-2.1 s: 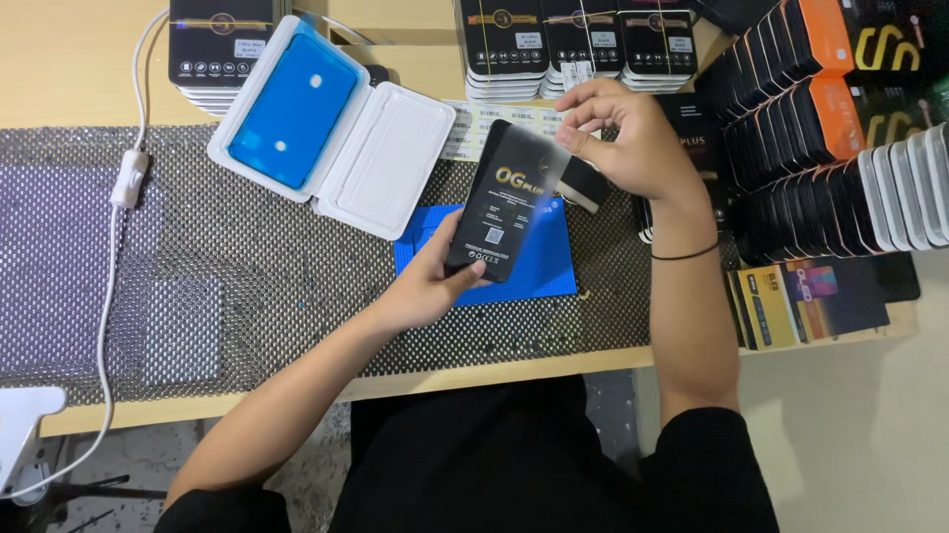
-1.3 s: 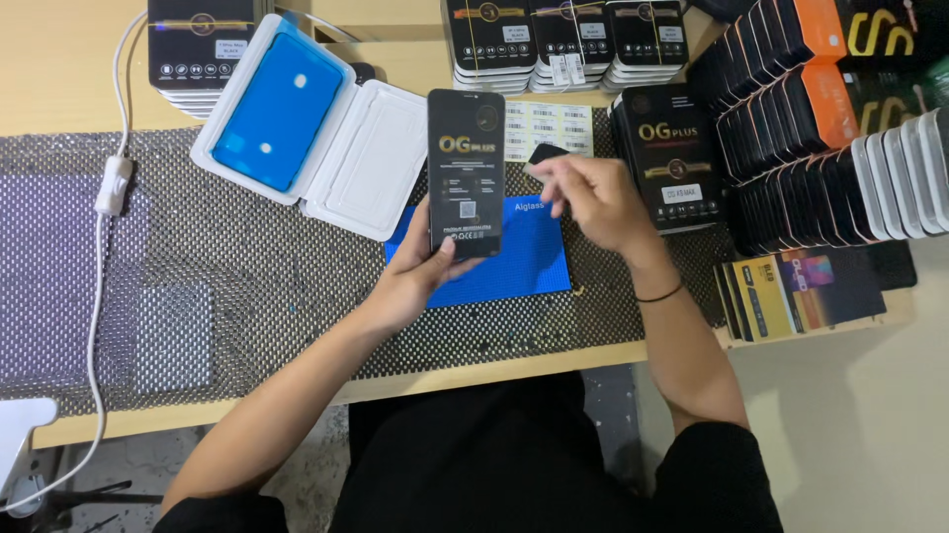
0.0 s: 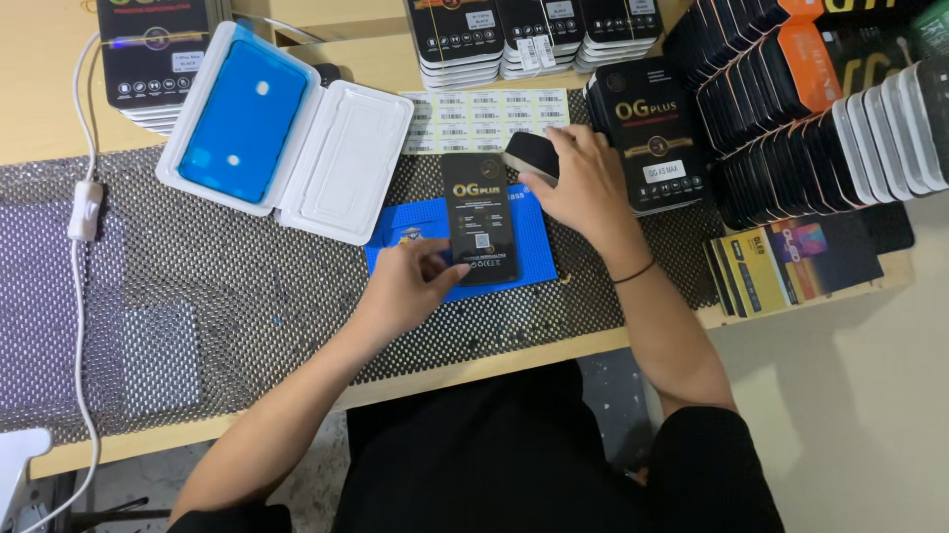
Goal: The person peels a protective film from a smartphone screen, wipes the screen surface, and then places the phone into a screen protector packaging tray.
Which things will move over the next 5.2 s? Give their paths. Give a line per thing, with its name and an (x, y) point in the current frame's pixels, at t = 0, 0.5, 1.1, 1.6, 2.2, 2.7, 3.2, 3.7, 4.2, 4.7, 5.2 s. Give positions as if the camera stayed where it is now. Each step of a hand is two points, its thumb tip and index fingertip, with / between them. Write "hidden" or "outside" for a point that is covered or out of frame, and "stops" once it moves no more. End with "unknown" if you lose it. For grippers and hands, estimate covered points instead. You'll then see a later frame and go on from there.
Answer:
black squeegee with felt edge: (532, 157) (534, 151) (488, 292) (497, 300) (494, 295) (494, 291) (482, 284) (464, 280) (462, 289) (435, 255) (460, 282)
left hand: (459, 269)/(450, 245) (448, 242)/(443, 233) (491, 151)/(482, 150) (490, 151)/(480, 152) (487, 144)/(478, 140) (492, 145)/(479, 133) (490, 145)/(479, 136) (489, 144)/(481, 135) (483, 150)/(476, 139) stops
right hand: (524, 177)/(549, 133) (539, 159)/(546, 146) (541, 282)/(509, 289) (537, 285)/(502, 293) (532, 282)/(499, 290) (524, 281)/(493, 282) (521, 275)/(486, 271) (517, 266)/(487, 275) (526, 281)/(498, 285) (496, 234)/(476, 243) (516, 265)/(494, 272)

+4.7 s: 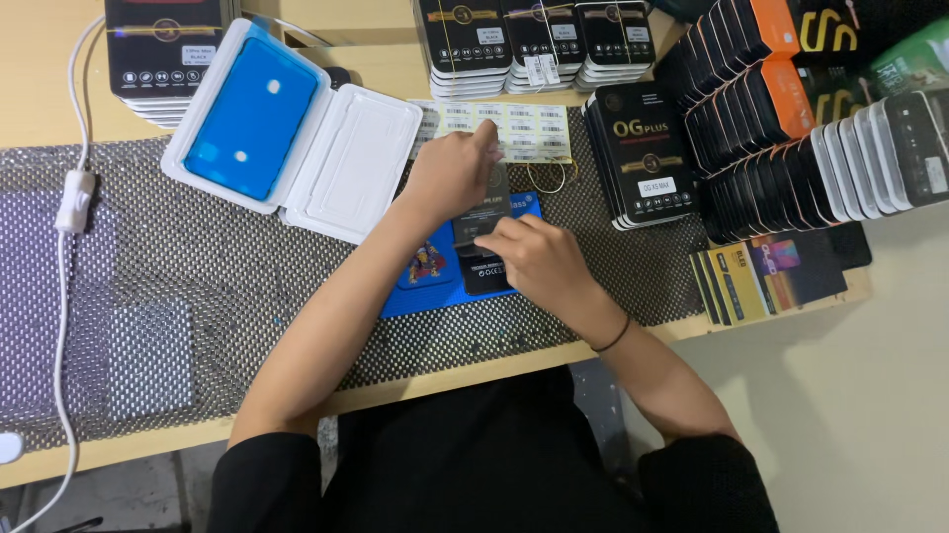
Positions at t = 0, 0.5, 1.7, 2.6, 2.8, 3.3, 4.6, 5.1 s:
smartphone screen assembly: (483, 230) (485, 230) (487, 231) (493, 229) (495, 228) (488, 229) (421, 184) (463, 204)
black squeegee with felt edge: (483, 249) (496, 275) (481, 221) (487, 174) (498, 153) (555, 133) (566, 145) (566, 145)
left hand: (488, 160)/(488, 148) (489, 163)/(485, 151) (481, 117)/(475, 135) (490, 120)/(484, 147) (484, 119)/(481, 134) (487, 182)/(461, 158) (419, 217)/(423, 191) (455, 219)/(440, 194)
right hand: (505, 240)/(485, 248) (524, 270)/(501, 277) (497, 213)/(484, 219) (496, 179)/(489, 184) (511, 158)/(496, 147) (545, 143)/(544, 117) (446, 263)/(444, 204) (472, 214)/(465, 181)

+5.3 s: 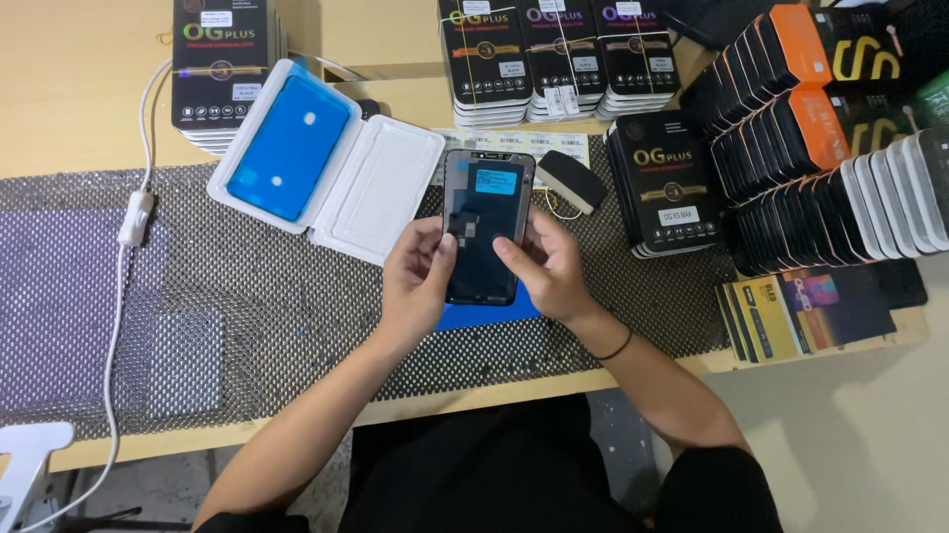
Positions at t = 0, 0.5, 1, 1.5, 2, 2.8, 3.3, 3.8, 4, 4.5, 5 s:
smartphone screen assembly: (485, 227) (494, 226) (511, 230) (514, 227) (515, 226) (491, 240) (491, 240) (493, 240) (492, 242) (484, 252) (493, 251)
left hand: (449, 234)/(456, 224) (448, 243)/(462, 239) (464, 256)/(481, 246) (459, 254)/(473, 257) (445, 252)/(467, 251) (469, 257)/(465, 252) (469, 254)/(466, 251) (470, 257)/(466, 253) (461, 261)/(464, 253) (454, 256)/(459, 264) (447, 252)/(464, 272)
right hand: (495, 235)/(489, 206) (506, 232)/(496, 200) (485, 254)/(518, 207) (490, 241)/(523, 197) (496, 239)/(523, 195) (490, 260)/(502, 212) (486, 260)/(500, 212) (487, 262)/(503, 215) (489, 262)/(503, 213) (486, 273)/(502, 225) (485, 263)/(495, 217)

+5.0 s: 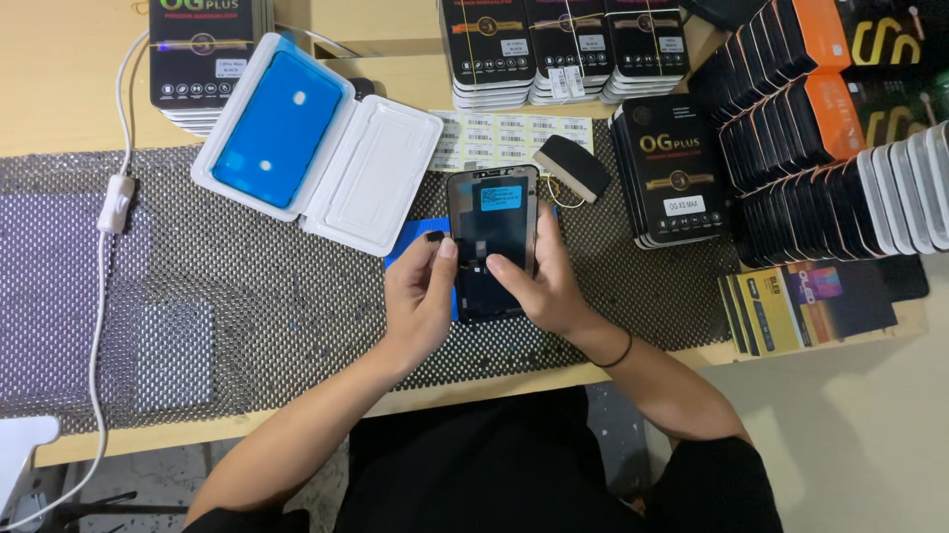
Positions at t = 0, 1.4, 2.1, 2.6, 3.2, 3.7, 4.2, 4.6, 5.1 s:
smartphone screen assembly: (494, 243) (493, 261) (493, 257) (496, 250) (478, 270) (477, 274) (479, 276) (489, 271) (500, 256)
left hand: (446, 244)/(463, 265) (465, 254)/(465, 268) (463, 254)/(467, 265) (465, 298)/(472, 230) (437, 231)/(449, 208) (443, 234)/(451, 224) (466, 247)/(458, 228) (486, 271)/(467, 210) (487, 272)/(443, 204)
right hand: (485, 256)/(496, 208) (490, 253)/(499, 203) (495, 253)/(505, 203) (506, 237)/(509, 199) (484, 258)/(484, 232) (485, 270)/(505, 192) (488, 258)/(472, 222) (500, 241)/(492, 228) (517, 215)/(510, 205)

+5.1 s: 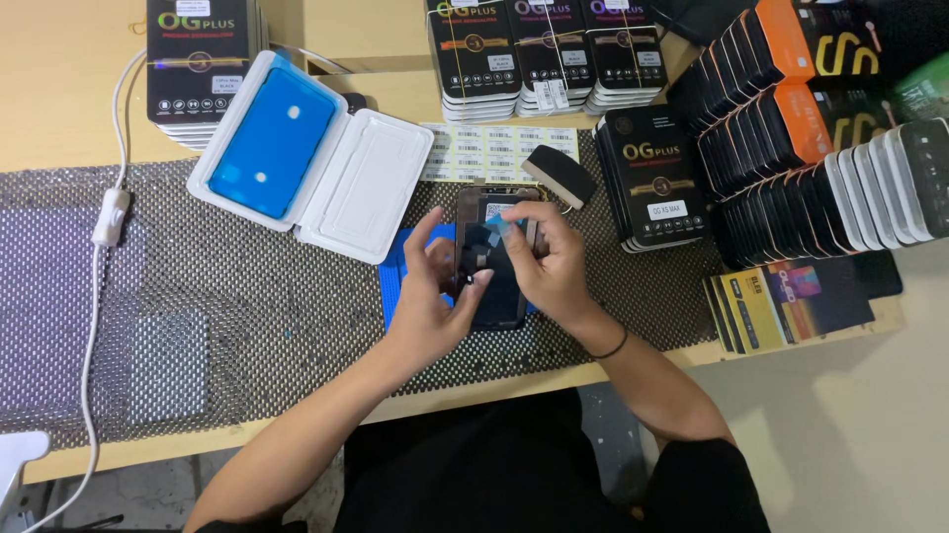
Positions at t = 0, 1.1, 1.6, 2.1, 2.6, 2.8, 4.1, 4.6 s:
smartphone screen assembly: (492, 259) (473, 253) (468, 261) (459, 254) (461, 256) (464, 256) (468, 258) (479, 264)
small barcode sticker: hidden hidden hidden hidden hidden hidden (508, 221) (480, 248)
left hand: (481, 275)/(437, 210) (430, 245)/(413, 200) (421, 244)/(454, 228) (421, 244)/(453, 236) (419, 241)/(457, 256) (425, 241)/(464, 260) (427, 239)/(467, 263) (445, 255)/(475, 276)
right hand: (508, 219)/(501, 210) (488, 241)/(484, 242) (474, 275)/(470, 275) (468, 285)/(460, 290) (522, 262)/(514, 241) (541, 160)/(535, 136) (504, 262)/(525, 235) (483, 247)/(496, 233)

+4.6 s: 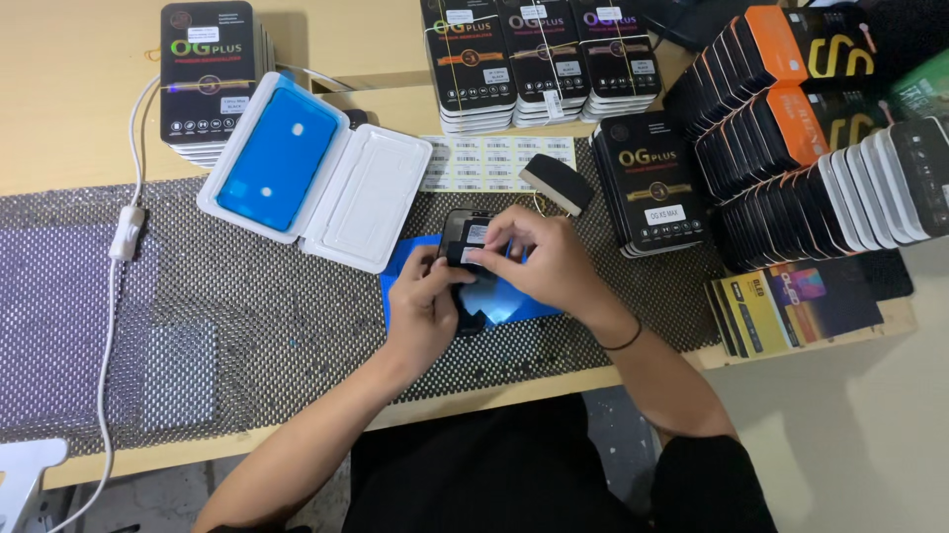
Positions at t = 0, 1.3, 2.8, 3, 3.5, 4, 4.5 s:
smartphone screen assembly: (473, 272) (484, 283) (462, 262) (460, 262) (447, 256) (441, 261) (438, 263)
small barcode sticker: (473, 256) (485, 265) (464, 240) (460, 240) (449, 234) (442, 243) (440, 243)
left hand: (440, 264)/(470, 284) (446, 269)/(483, 294) (472, 268)/(416, 220) (472, 254)/(456, 258) (456, 242)/(448, 247) (467, 250)/(446, 250) (470, 249)/(441, 245)
right hand: (476, 256)/(488, 241) (497, 272)/(490, 233) (468, 262)/(466, 223) (470, 265)/(463, 220) (468, 269)/(454, 231) (463, 275)/(446, 237) (465, 275)/(450, 245)

